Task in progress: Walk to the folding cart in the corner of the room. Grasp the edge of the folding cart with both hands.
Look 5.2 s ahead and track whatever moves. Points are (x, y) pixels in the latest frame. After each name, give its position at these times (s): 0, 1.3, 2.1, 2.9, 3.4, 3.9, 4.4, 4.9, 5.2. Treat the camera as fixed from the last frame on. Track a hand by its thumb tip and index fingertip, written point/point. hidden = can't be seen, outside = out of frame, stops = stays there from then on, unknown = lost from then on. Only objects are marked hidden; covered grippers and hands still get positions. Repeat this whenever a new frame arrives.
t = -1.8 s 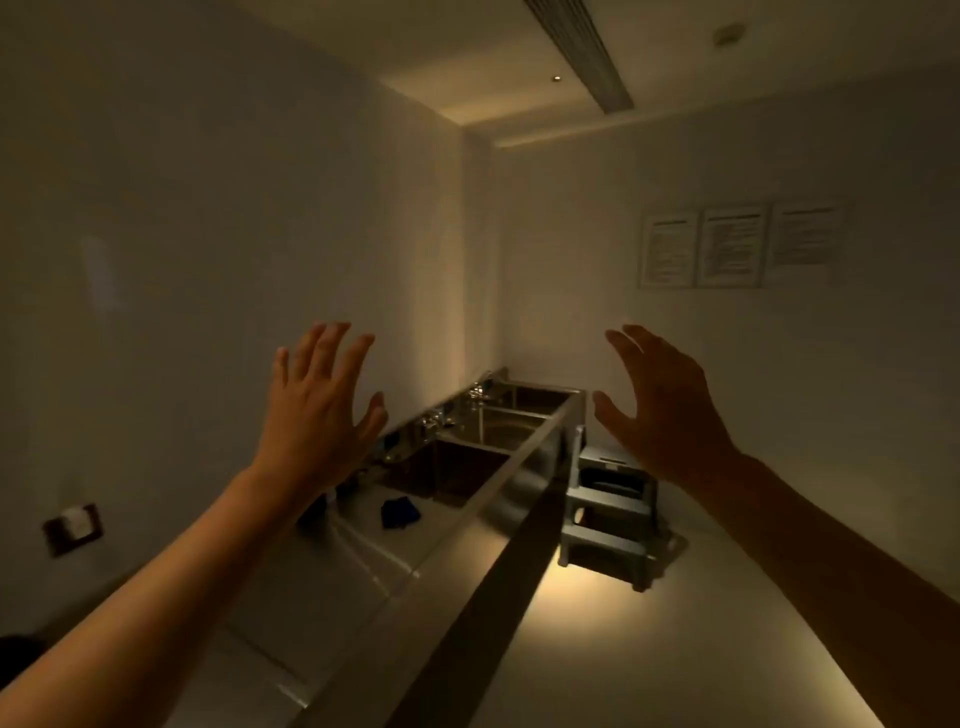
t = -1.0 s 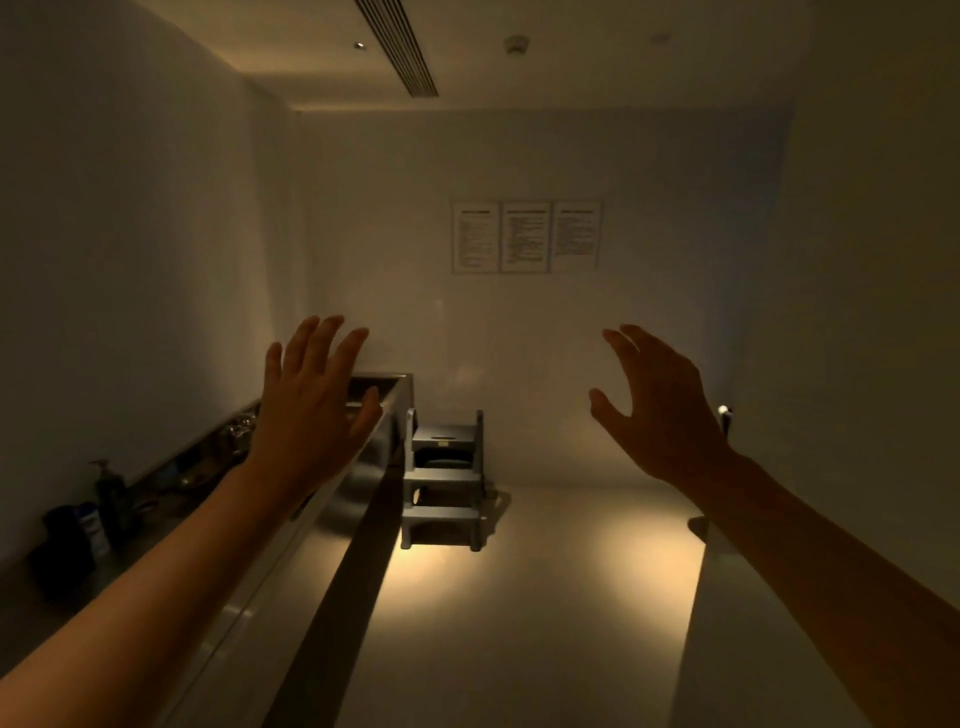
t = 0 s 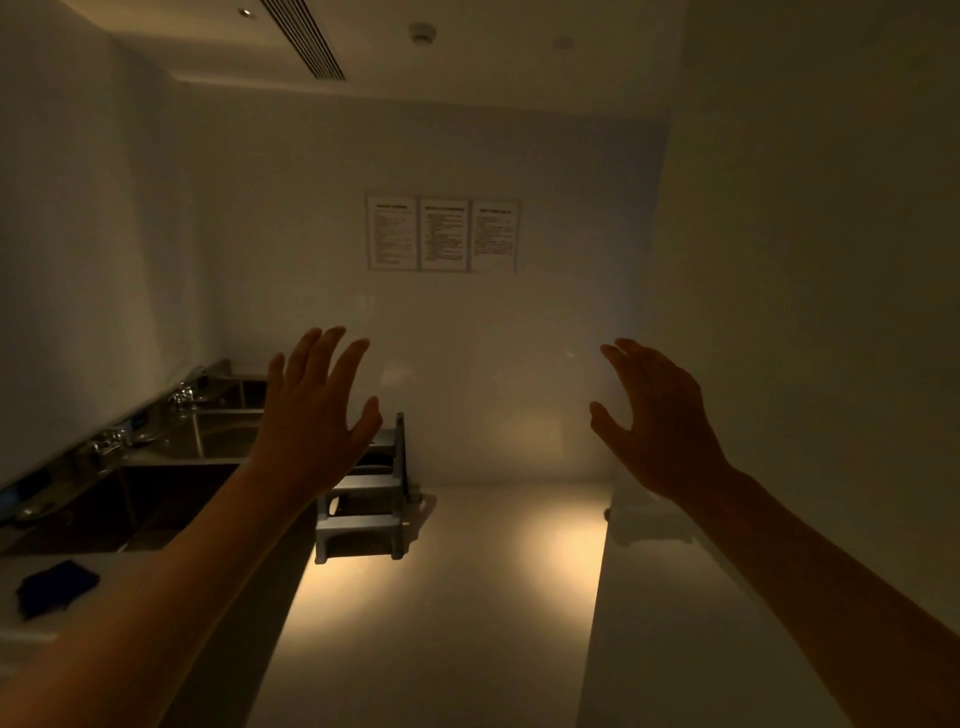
left hand: (379, 402)/(360, 342) (409, 371)/(403, 349) (462, 365)/(458, 352) (511, 368)/(510, 356) (541, 363)/(543, 354) (591, 366)/(594, 358) (635, 377)/(638, 370) (661, 389)/(665, 384) (676, 391)/(680, 387)
right hand: (593, 404)/(611, 349) (494, 370)/(507, 348) (525, 369)/(535, 354) (554, 374)/(567, 366) (581, 372)/(596, 364) (629, 376)/(643, 369) (672, 391)/(687, 386) (696, 405)/(711, 402) (707, 409)/(722, 407)

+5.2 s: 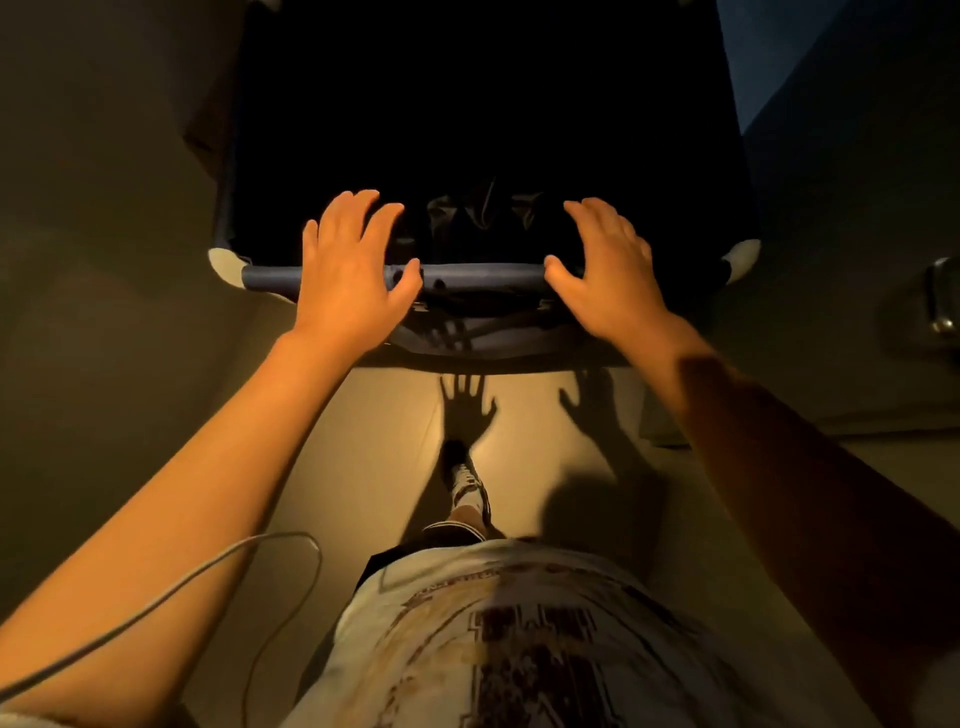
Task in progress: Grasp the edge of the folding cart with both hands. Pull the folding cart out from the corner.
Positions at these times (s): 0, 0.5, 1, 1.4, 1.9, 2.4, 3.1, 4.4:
dark blue fabric folding cart: (483, 158) (483, 158) (472, 158) (469, 158) (474, 161) (496, 152) (511, 149) (490, 198)
left hand: (410, 258)/(389, 207) (421, 221)/(408, 186) (445, 272)/(434, 263) (443, 274)/(437, 265) (455, 279)/(441, 271) (471, 278)/(458, 270) (437, 286)/(410, 283) (416, 322)/(412, 303)
right hand: (555, 255)/(577, 202) (549, 229)/(567, 193) (582, 271)/(577, 250) (584, 273)/(574, 259) (590, 278)/(575, 261) (615, 283)/(600, 268) (637, 283)/(620, 266) (557, 365)/(561, 346)

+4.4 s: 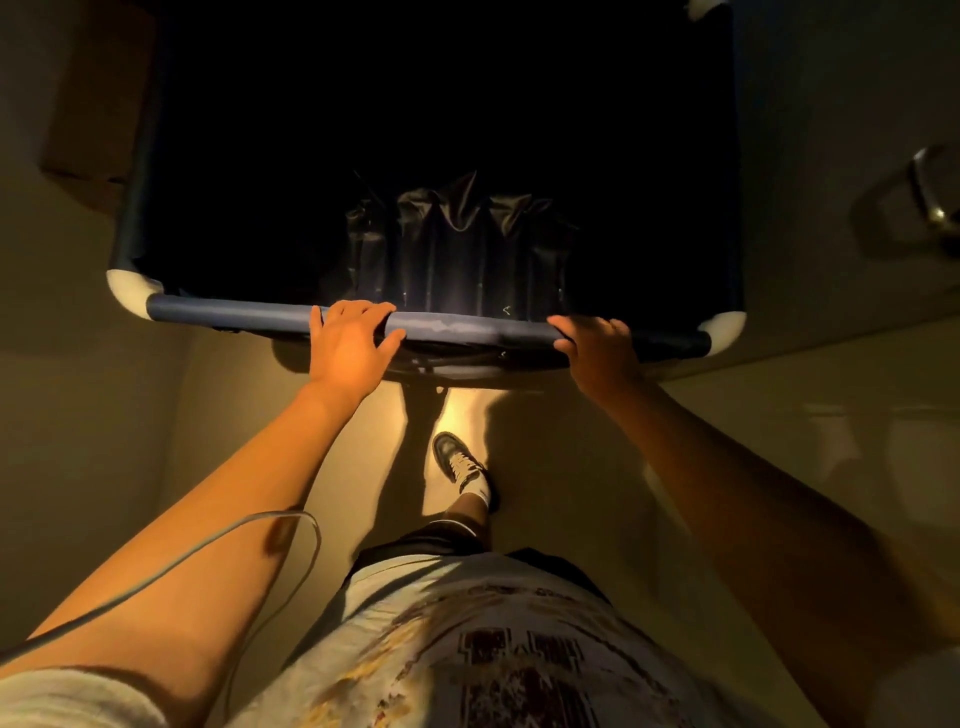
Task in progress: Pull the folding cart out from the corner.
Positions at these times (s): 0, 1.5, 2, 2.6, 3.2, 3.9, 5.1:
dark blue fabric folding cart: (435, 173) (410, 242) (399, 294) (447, 452) (488, 618) outside outside
left hand: (399, 331)/(387, 310) (302, 377)/(307, 355) (271, 406)/(284, 379) (295, 504)/(313, 473) (301, 603)/(326, 566) outside/(341, 694) (285, 694)/(320, 664)
right hand: (560, 341)/(558, 319) (483, 482)/(495, 457) (434, 548)/(447, 516) (427, 699)/(443, 657) outside outside outside

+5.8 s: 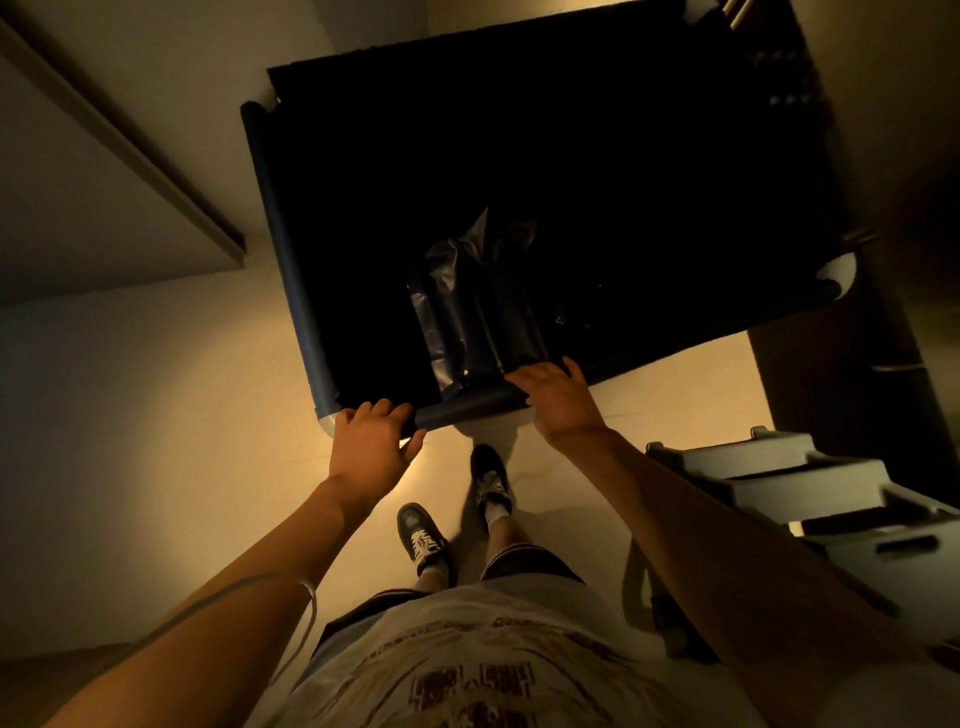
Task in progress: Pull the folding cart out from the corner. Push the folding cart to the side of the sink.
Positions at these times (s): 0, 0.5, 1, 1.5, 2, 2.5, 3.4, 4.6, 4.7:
dark blue fabric folding cart: (533, 203) (570, 185) (601, 177) (606, 178) (574, 146) (576, 149) (624, 105) (670, 8) outside
left hand: (421, 428)/(410, 412) (423, 414)/(421, 380) (423, 358)/(439, 335) (415, 289)/(433, 273) (385, 207)/(409, 198) (383, 200)/(406, 197) (452, 197)/(469, 192) (513, 144)/(522, 132) (521, 140)/(529, 128)
right hand: (541, 404)/(509, 371) (543, 396)/(534, 361) (541, 388)/(538, 365) (506, 356)/(509, 337) (425, 327)/(450, 323) (426, 332)/(450, 322) (527, 321)/(542, 304) (689, 236)/(691, 216) (701, 222)/(702, 204)

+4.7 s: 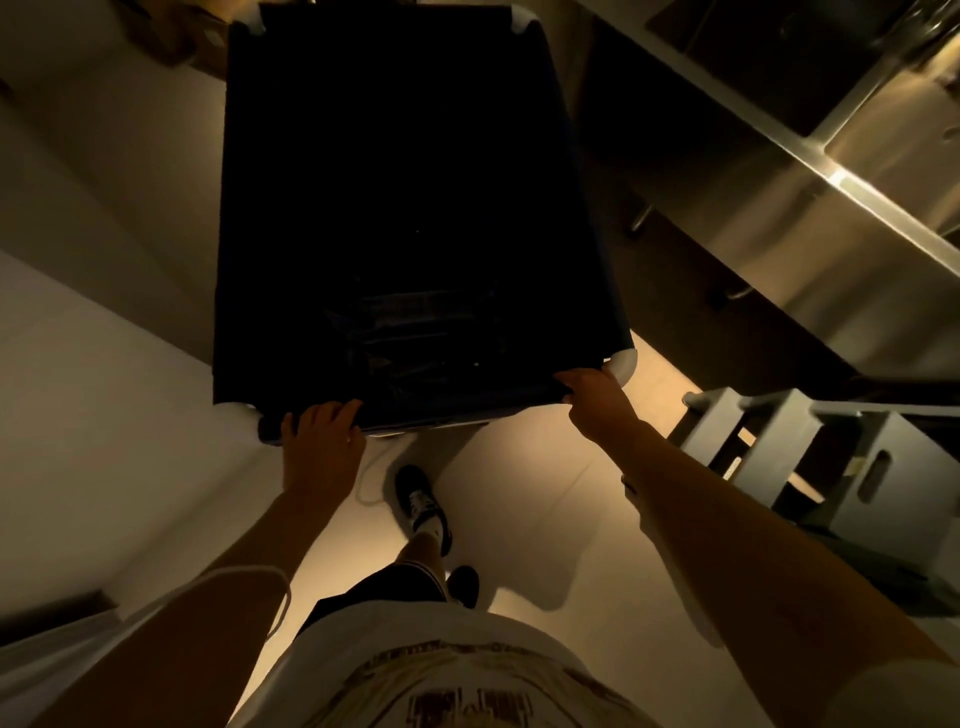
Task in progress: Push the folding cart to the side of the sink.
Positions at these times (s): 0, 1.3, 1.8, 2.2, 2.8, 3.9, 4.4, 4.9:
dark blue fabric folding cart: (408, 225) (349, 90) (311, 45) (269, 2) outside outside outside outside
left hand: (353, 433)/(351, 408) (357, 287)/(349, 273) (331, 227)/(323, 217) (303, 182)/(296, 173) (273, 139)/(268, 133) (211, 72)/(209, 69) (189, 64)/(190, 62) (183, 80)/(185, 77)
right hand: (572, 400)/(560, 376) (529, 208)/(512, 200) (491, 148)/(474, 143) (458, 105)/(442, 101) (422, 63)/(406, 59) (365, 10)/(349, 10) (361, 35)/(346, 32) (365, 59)/(350, 57)

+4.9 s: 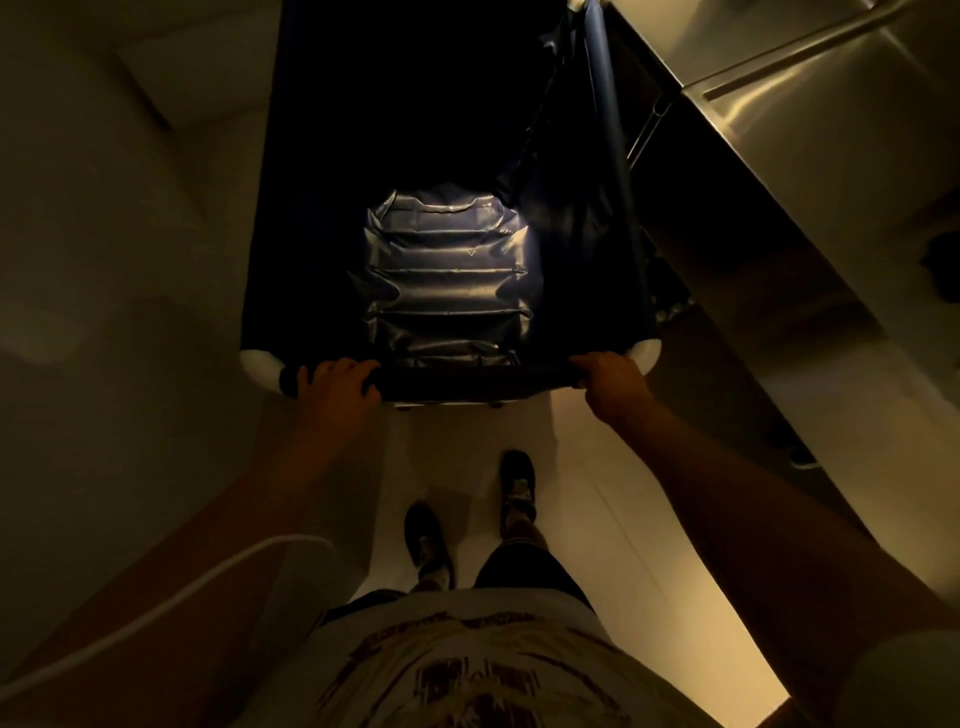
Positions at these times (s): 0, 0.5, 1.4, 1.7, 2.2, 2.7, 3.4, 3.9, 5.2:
dark blue fabric folding cart: (442, 192) (458, 250) (445, 369) (440, 399) (431, 416) (405, 408) (362, 401) (361, 385) (264, 210)
left hand: (374, 386)/(374, 363) (362, 437)/(362, 412) (352, 563)/(336, 529) (338, 607)/(324, 571) (342, 616)/(328, 577) (359, 631)/(347, 597) (396, 635)/(384, 606) (390, 627)/(378, 599) (289, 418)/(281, 408)
right hand: (593, 379)/(571, 359) (586, 446)/(568, 424) (568, 576)/(555, 544) (563, 626)/(551, 590) (571, 632)/(557, 594) (596, 574)/(579, 542) (603, 500)/(581, 476) (598, 489)/(571, 469) (472, 328)/(464, 307)

